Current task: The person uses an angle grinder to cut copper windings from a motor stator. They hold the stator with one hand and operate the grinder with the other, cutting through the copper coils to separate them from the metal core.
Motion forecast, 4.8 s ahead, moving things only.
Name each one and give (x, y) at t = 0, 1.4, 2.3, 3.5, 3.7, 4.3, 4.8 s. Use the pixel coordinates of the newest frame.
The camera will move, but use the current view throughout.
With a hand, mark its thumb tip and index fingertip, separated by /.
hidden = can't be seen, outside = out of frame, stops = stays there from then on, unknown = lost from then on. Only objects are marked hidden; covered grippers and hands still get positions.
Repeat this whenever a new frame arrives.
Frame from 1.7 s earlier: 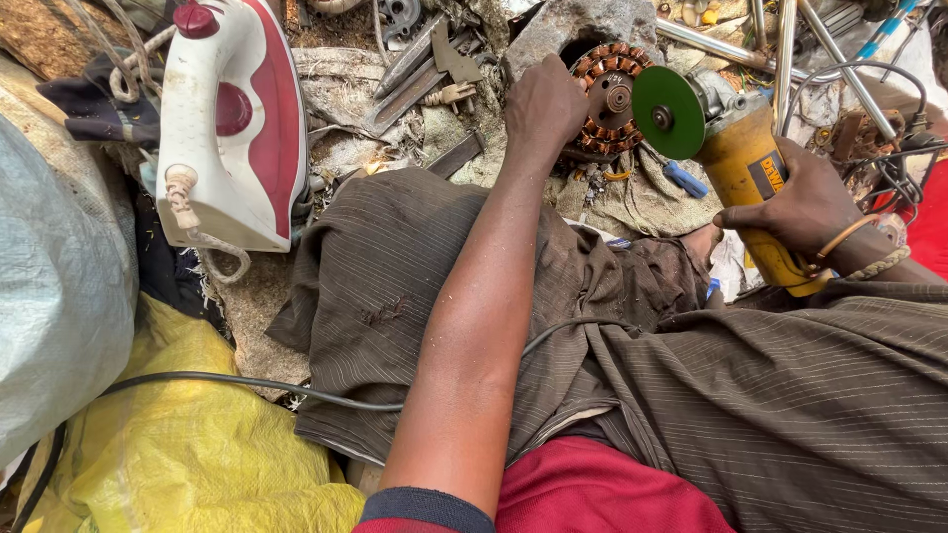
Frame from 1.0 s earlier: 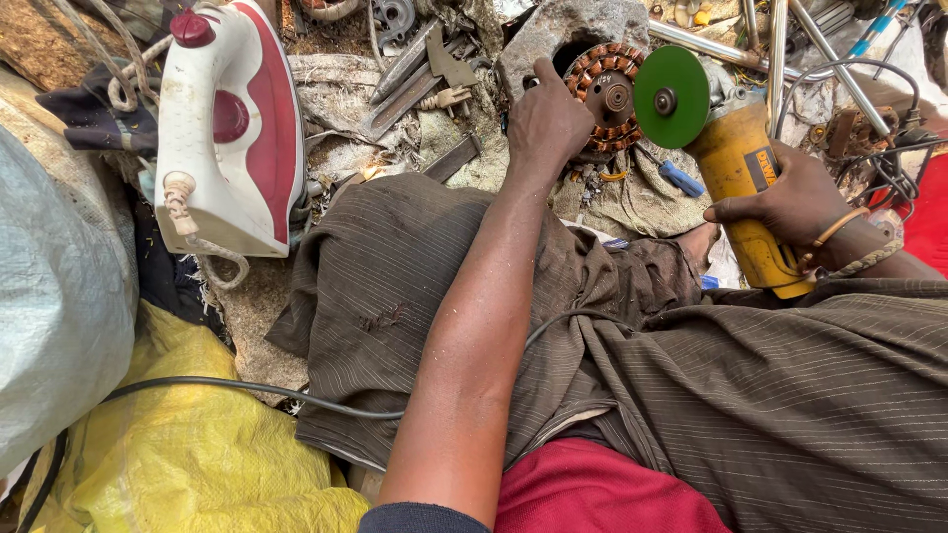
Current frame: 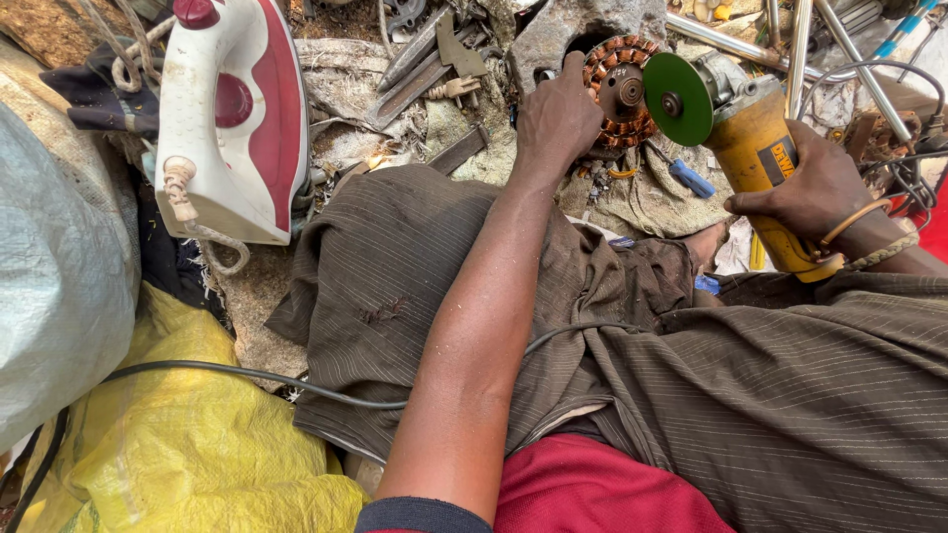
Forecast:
left hand: (577, 97)/(575, 64) (584, 95)/(565, 58) (581, 104)/(562, 61) (580, 78)/(560, 72) (574, 90)/(560, 69) stops
right hand: (733, 207)/(771, 151) (740, 215)/(771, 171) (729, 208)/(766, 153) (740, 214)/(773, 166) (733, 214)/(763, 166) (728, 207)/(768, 157) (726, 208)/(766, 148)

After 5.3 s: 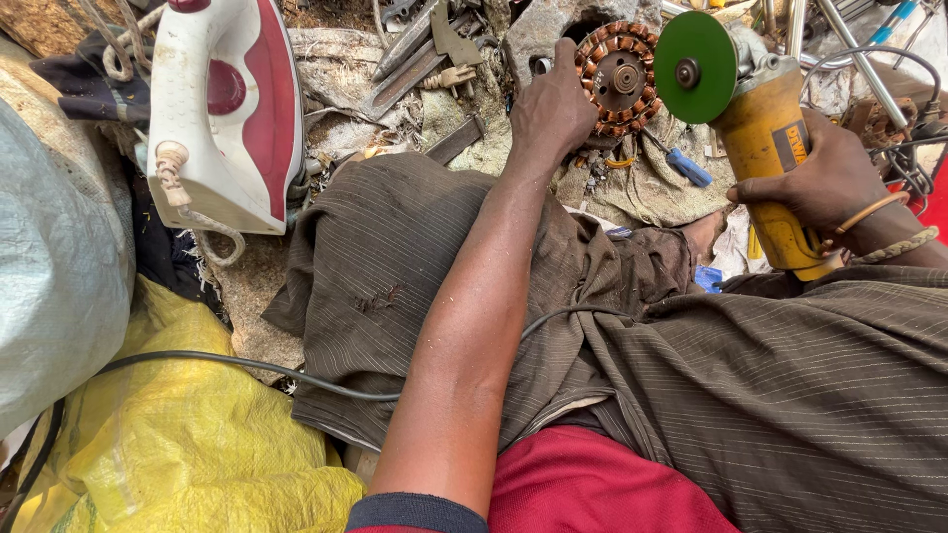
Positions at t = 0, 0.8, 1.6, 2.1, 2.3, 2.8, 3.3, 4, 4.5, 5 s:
yellow angle grinder with green disc: (761, 126) (740, 129) (747, 137) (745, 131) (744, 130) (736, 131) (735, 142) (743, 126) (732, 136) (729, 141)
left hand: (573, 101)/(564, 49) (576, 95)/(567, 49) (573, 100)/(569, 42) (586, 86)/(560, 68) (589, 84)/(561, 69) (584, 86)/(558, 66) (585, 87)/(557, 64) (579, 103)/(553, 54) stops
right hand: (736, 197)/(777, 147) (722, 197)/(757, 147) (729, 204)/(759, 156) (726, 201)/(757, 155) (725, 199)/(755, 154) (716, 198)/(759, 147) (720, 205)/(757, 153) (720, 195)/(748, 155) (713, 201)/(743, 158) (708, 205)/(743, 158)

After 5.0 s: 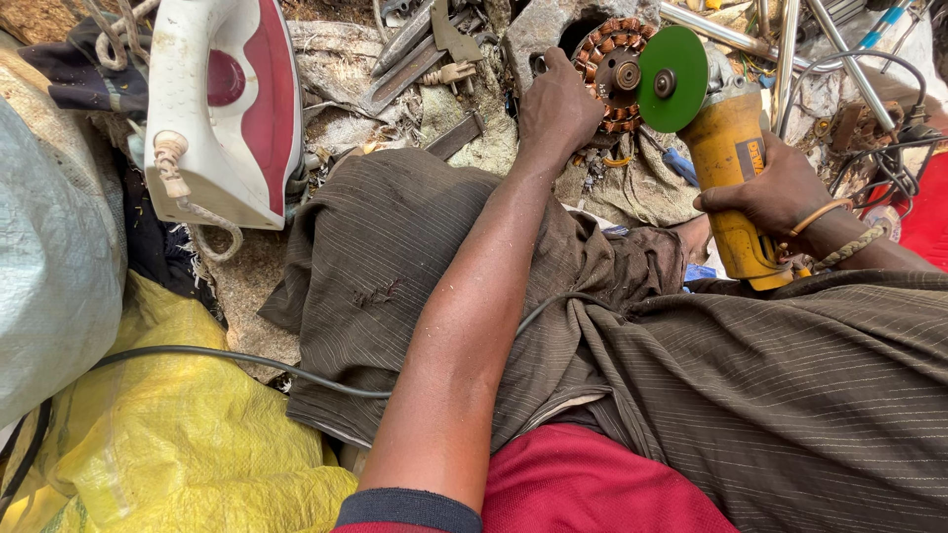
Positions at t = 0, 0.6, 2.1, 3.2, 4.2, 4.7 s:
yellow angle grinder with green disc: (724, 138) (731, 140) (727, 132) (719, 130) (746, 127) (735, 125)
left hand: (582, 101)/(547, 55) (579, 101)/(545, 54) (578, 111)/(570, 36) (570, 109)/(567, 35) (581, 117)/(592, 7) (609, 132)/(588, 24)
right hand: (704, 202)/(737, 156) (711, 207)/(740, 165) (705, 198)/(733, 154) (700, 192)/(749, 131) (721, 196)/(749, 162) (713, 191)/(740, 154)

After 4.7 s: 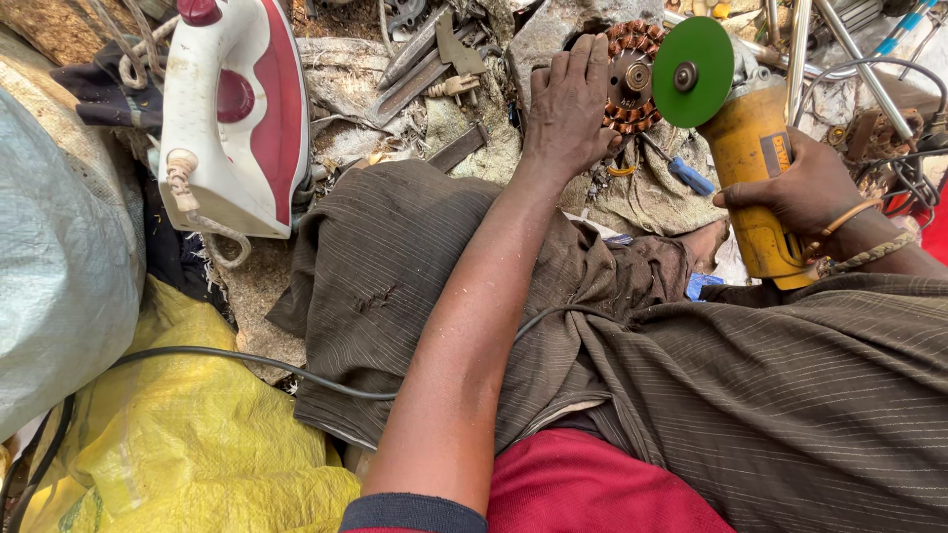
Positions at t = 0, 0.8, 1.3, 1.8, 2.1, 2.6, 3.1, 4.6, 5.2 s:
yellow angle grinder with green disc: (747, 132) (736, 134) (744, 141) (767, 130) (756, 132) (743, 128) (742, 127) (748, 126) (740, 122)
left hand: (618, 140)/(596, 34) (617, 139)/(597, 35) (616, 135)/(601, 30) (618, 131)/(601, 33) (625, 128)/(580, 32) (618, 119)/(585, 41) stops
right hand: (724, 199)/(753, 161) (716, 199)/(759, 154) (726, 206)/(757, 160) (739, 197)/(769, 160) (729, 200)/(759, 162) (720, 192)/(756, 147) (720, 194)/(781, 131) (723, 195)/(754, 153) (716, 190)/(760, 141)

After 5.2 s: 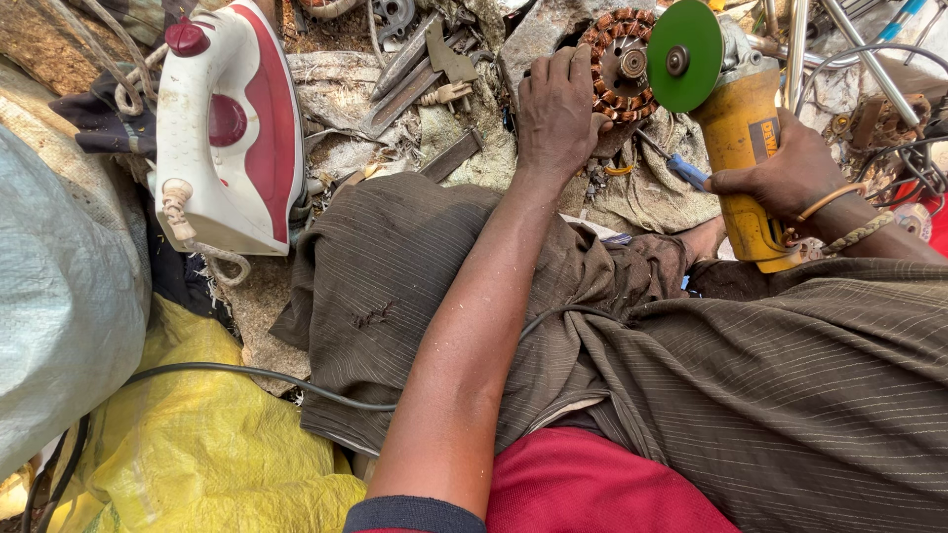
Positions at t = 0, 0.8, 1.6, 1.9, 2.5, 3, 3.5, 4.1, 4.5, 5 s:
yellow angle grinder with green disc: (736, 117) (772, 121) (737, 108) (742, 101) (746, 110) (746, 116) (784, 114) (746, 111) (739, 107) (737, 117)
left hand: (605, 119)/(581, 48) (631, 130)/(584, 63) (600, 114)/(580, 33) (606, 115)/(585, 37) (608, 116)/(585, 36) (611, 117)/(584, 39) (622, 118)/(578, 49) (612, 122)/(572, 39) stops
right hand: (714, 187)/(758, 134) (736, 191)/(768, 145) (721, 176)/(755, 127) (723, 168)/(769, 97) (732, 175)/(783, 112) (729, 181)/(780, 121) (751, 180)/(786, 136) (725, 180)/(756, 132) (724, 174)/(764, 124) (718, 184)/(767, 129)

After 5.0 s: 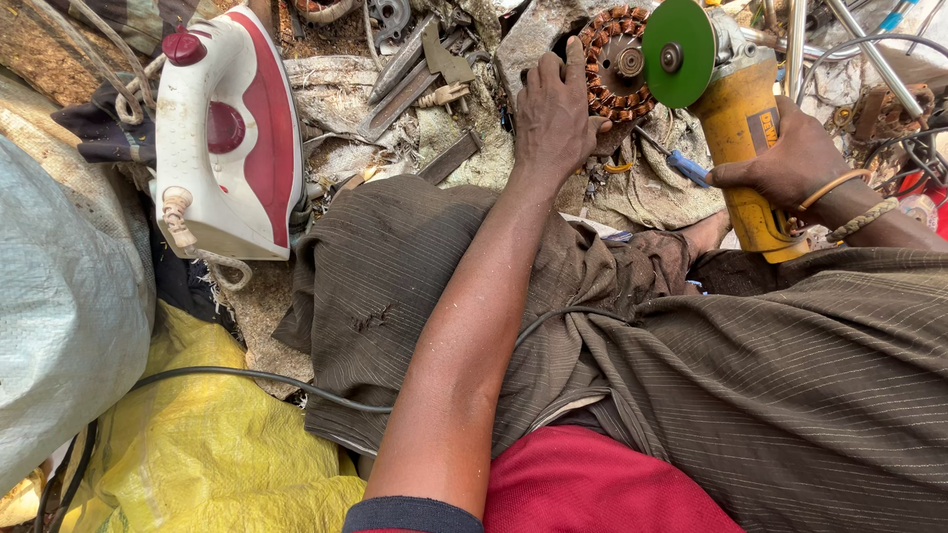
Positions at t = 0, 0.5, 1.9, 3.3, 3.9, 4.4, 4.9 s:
yellow angle grinder with green disc: (735, 111) (735, 117) (733, 107) (755, 108) (735, 98) (726, 100) (727, 114)
left hand: (608, 122)/(568, 39) (610, 121)/(571, 40) (588, 81)/(564, 94) (591, 112)/(574, 120) (578, 98)/(558, 91) (584, 97)/(559, 92) (588, 98)/(556, 89)

